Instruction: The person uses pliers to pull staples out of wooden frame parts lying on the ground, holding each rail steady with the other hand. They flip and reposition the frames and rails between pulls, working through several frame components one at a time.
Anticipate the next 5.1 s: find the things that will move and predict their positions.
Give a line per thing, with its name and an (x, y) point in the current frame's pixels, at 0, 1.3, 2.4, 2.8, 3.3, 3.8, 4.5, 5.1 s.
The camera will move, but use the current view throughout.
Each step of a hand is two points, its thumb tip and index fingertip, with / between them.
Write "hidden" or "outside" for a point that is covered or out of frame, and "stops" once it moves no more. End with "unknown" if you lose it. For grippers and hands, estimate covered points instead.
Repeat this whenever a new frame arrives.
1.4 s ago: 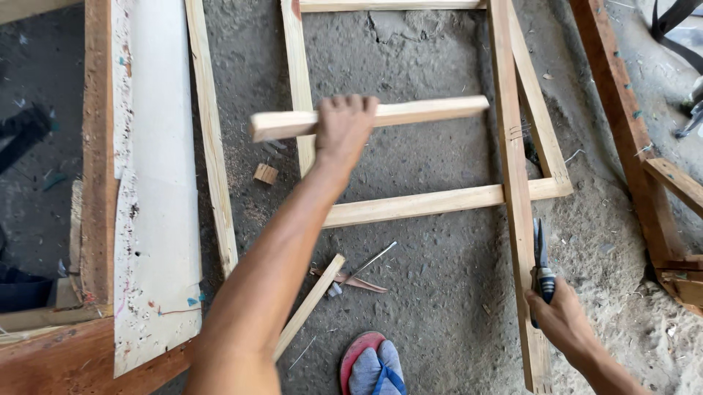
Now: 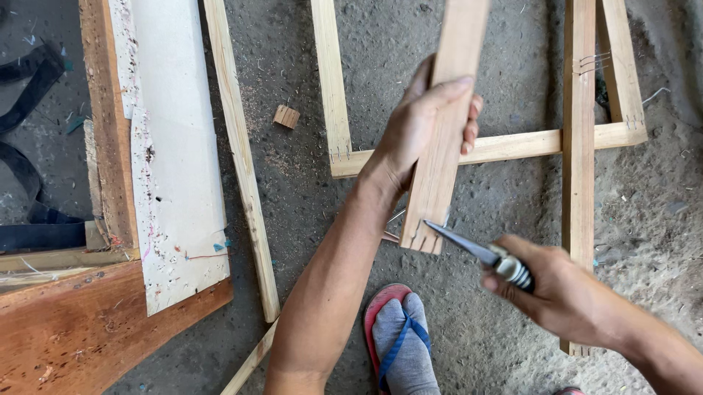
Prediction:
needle-nose pliers with blue-grey handles: (497, 261) (501, 250) (462, 316) (467, 336) hidden hidden (576, 214) (624, 221)
short wooden rail: (450, 110) (423, 87) (474, 131) (459, 113) (314, 214) outside hidden hidden
left hand: (467, 85)/(466, 56) (444, 61)/(436, 1) (483, 151)/(490, 105) (456, 160)/(474, 109) (307, 348)/(287, 304) outside (391, 320)/(394, 300) (560, 243)/(552, 230)
right hand: (491, 287)/(504, 284) (483, 288)/(476, 253) (466, 343)/(470, 352) (495, 377)/(478, 390) (464, 219)/(481, 197) (491, 205)/(497, 193) (557, 223)/(534, 222) (595, 231)/(567, 221)

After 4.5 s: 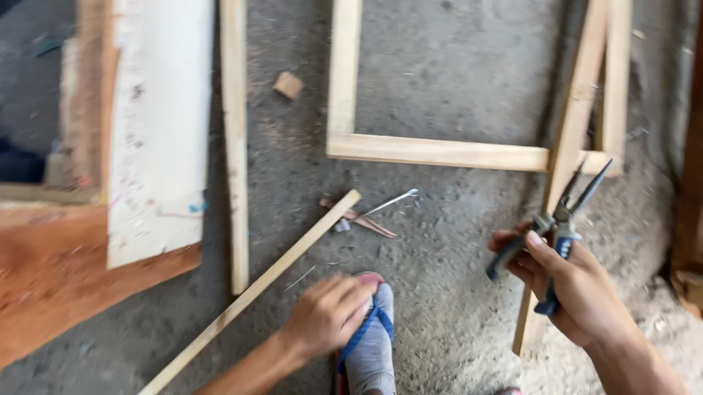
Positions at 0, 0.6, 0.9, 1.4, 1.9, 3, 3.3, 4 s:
needle-nose pliers with blue-grey handles: (555, 228) (596, 241) (632, 242) (668, 231) (647, 169) (532, 244) (559, 202) (560, 177)
long wooden rail with staples in the middle: (571, 137) (571, 137) (580, 137) (553, 114) (660, 82) (690, 119) (553, 132) (569, 131)
left hand: (364, 306)/(370, 287) (529, 256)/(524, 242) (568, 255)/(559, 241) (488, 233)/(480, 226) (479, 270)/(475, 258) (410, 312)/(437, 302) (404, 297)/(415, 278) (410, 303)/(418, 283)
right hand: (537, 234)/(514, 231) (570, 246)/(545, 234) (612, 247)/(579, 224) (637, 253)/(660, 239) (630, 183)/(663, 161) (561, 263)/(518, 287) (534, 224)/(536, 207) (562, 192)/(584, 173)

